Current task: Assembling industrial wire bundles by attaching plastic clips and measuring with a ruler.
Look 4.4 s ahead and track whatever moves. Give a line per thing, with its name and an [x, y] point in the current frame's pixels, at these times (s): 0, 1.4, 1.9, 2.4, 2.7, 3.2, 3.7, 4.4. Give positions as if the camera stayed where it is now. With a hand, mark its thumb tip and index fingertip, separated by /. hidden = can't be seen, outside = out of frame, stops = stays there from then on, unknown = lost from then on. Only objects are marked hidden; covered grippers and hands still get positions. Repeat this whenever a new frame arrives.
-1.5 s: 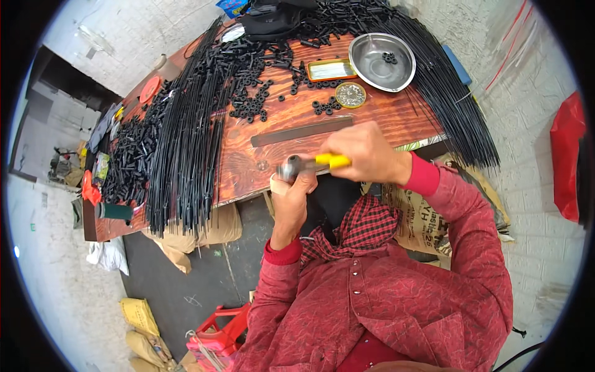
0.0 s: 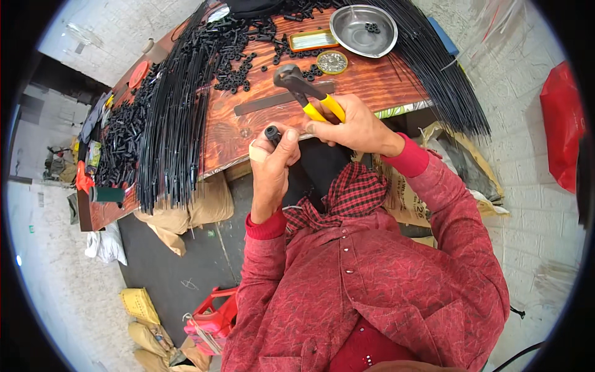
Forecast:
yellow-handled end-cutting pliers: [311, 94] [311, 100] [310, 96] [309, 96] [308, 95] [302, 98] [324, 132] [320, 129]
left hand: [295, 132]/[294, 140] [291, 129]/[292, 131] [283, 132]/[291, 112] [285, 132]/[290, 112] [286, 131]/[289, 111] [281, 133]/[288, 109] [280, 132]/[291, 117] [283, 130]/[291, 119]
right hand: [308, 129]/[313, 126] [302, 127]/[304, 118] [296, 123]/[296, 130] [295, 124]/[295, 128] [294, 124]/[296, 128] [299, 123]/[297, 124] [339, 146]/[338, 150] [336, 143]/[342, 150]

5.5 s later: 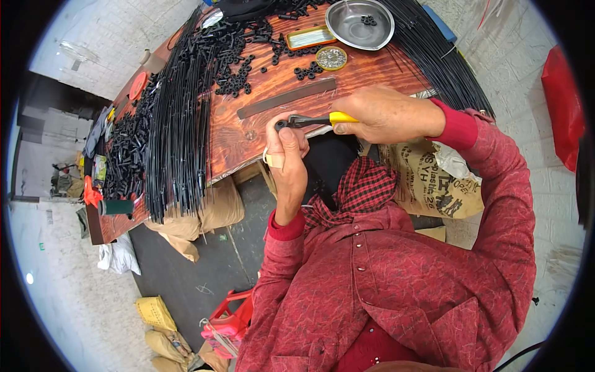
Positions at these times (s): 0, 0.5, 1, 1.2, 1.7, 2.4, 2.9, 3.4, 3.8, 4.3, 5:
yellow-handled end-cutting pliers: [321, 120] [323, 126] [319, 123] [335, 101] [343, 102] [345, 104] [349, 100] stops
black rod bundle with plastic cap: [282, 126] [279, 134] [282, 126] [301, 136] [167, 73] [189, 93] hidden hidden hidden hidden hidden
left hand: [282, 128]/[294, 117] [266, 135]/[295, 118] [276, 129]/[297, 128] [312, 157]/[320, 151] [182, 98]/[184, 96] [189, 104]/[180, 94] [294, 135]/[294, 127] [309, 137]/[312, 130] stops
right hand: [340, 135]/[348, 124] [339, 140]/[352, 143] [334, 134]/[340, 135] [343, 116]/[351, 110] [355, 114]/[351, 90] [352, 117]/[349, 93] [429, 48]/[434, 45] [431, 42]/[437, 47] [430, 36]/[437, 41] [433, 35]/[438, 40] outside

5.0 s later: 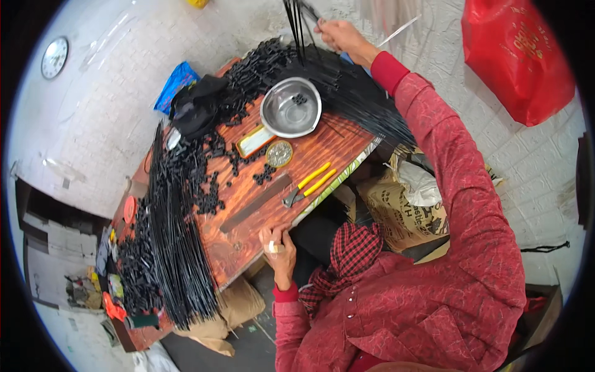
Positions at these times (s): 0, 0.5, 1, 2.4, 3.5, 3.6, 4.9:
bunch of thin black hinged rods: [311, 23] [187, 175] [202, 238] [300, 248] stops
left hand: [284, 231]/[287, 225] [290, 249]/[294, 244] [286, 280]/[285, 270] [285, 255]/[289, 250] [273, 245]/[281, 238] [274, 243]/[283, 237] [283, 238]/[284, 239]
right hand: [317, 23]/[315, 37] [180, 167]/[183, 177] [246, 249]/[249, 257] [328, 246]/[333, 248] [320, 253]/[322, 254] [319, 253]/[322, 253] [315, 250]/[318, 254]

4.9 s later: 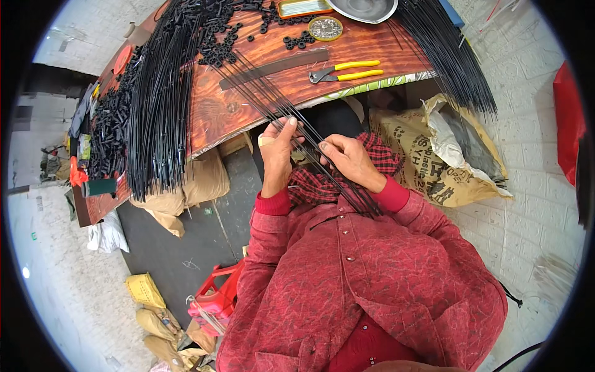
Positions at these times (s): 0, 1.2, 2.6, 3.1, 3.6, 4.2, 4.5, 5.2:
bunch of thin black hinged rods: [302, 138] [305, 139] [304, 140] [304, 140] [306, 128] [307, 128] [307, 125] [303, 121]
left hand: [291, 119]/[291, 120] [294, 123]/[294, 121] [265, 123]/[291, 117] [267, 123]/[294, 118] [296, 113]/[305, 108] [276, 115]/[261, 84] [295, 115]/[292, 84] [302, 118]/[303, 94]
right hand: [322, 146]/[322, 152] [330, 142]/[330, 142] [330, 143]/[329, 149] [330, 144]/[328, 150] [313, 136]/[308, 147] [311, 134]/[307, 147] [319, 135]/[310, 150] [307, 121]/[297, 140]

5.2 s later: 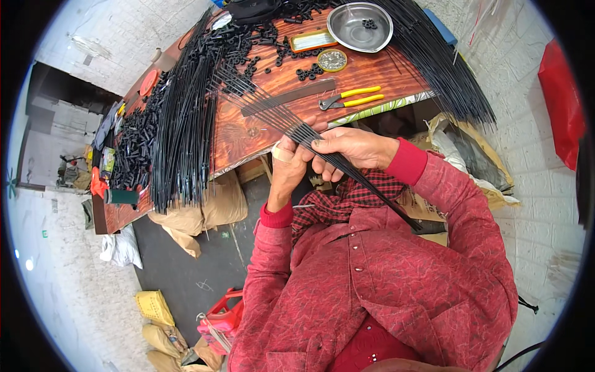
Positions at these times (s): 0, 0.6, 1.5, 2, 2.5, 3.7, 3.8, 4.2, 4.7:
bunch of thin black hinged rods: [312, 141] [314, 147] [279, 106] [277, 113] [293, 135] [286, 121] [284, 121] [285, 115] [276, 105]
left hand: [312, 139]/[312, 118] [318, 147]/[323, 134] [266, 93]/[273, 80] [279, 115]/[289, 94] [306, 159]/[311, 130] [302, 136]/[308, 126] [302, 137]/[305, 117] [306, 140]/[303, 117] [277, 123]/[269, 86]
right hand: [315, 140]/[308, 158] [317, 148]/[311, 162] [288, 125]/[283, 131] [289, 133]/[283, 137] [308, 157]/[302, 154] [319, 158]/[323, 146] [314, 151]/[316, 135] [286, 135]/[280, 121] [282, 125]/[288, 117]

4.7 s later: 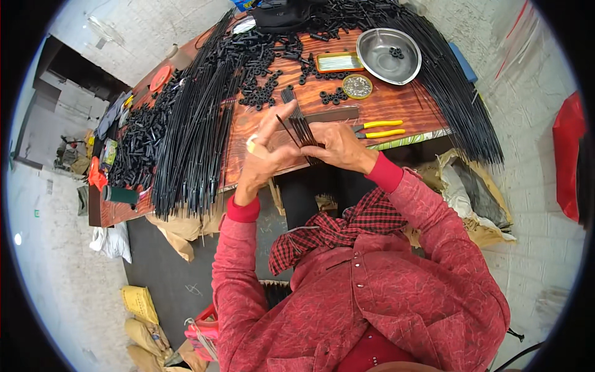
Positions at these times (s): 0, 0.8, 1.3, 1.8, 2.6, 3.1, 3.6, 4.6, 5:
left hand: [301, 150]/[296, 110] [296, 140]/[298, 125] [296, 135]/[297, 122] [292, 134]/[293, 122] [289, 131]/[288, 120] [291, 133]/[291, 123] [292, 133]/[291, 123] [301, 129]/[300, 118] [299, 130]/[297, 121]
right hand: [303, 152]/[310, 143] [299, 158]/[314, 145] [297, 160]/[316, 145] [294, 162]/[308, 146] [358, 81]/[354, 79] [336, 68]/[338, 68] [331, 61]/[334, 62] [317, 115]/[310, 110] [311, 117]/[310, 109]

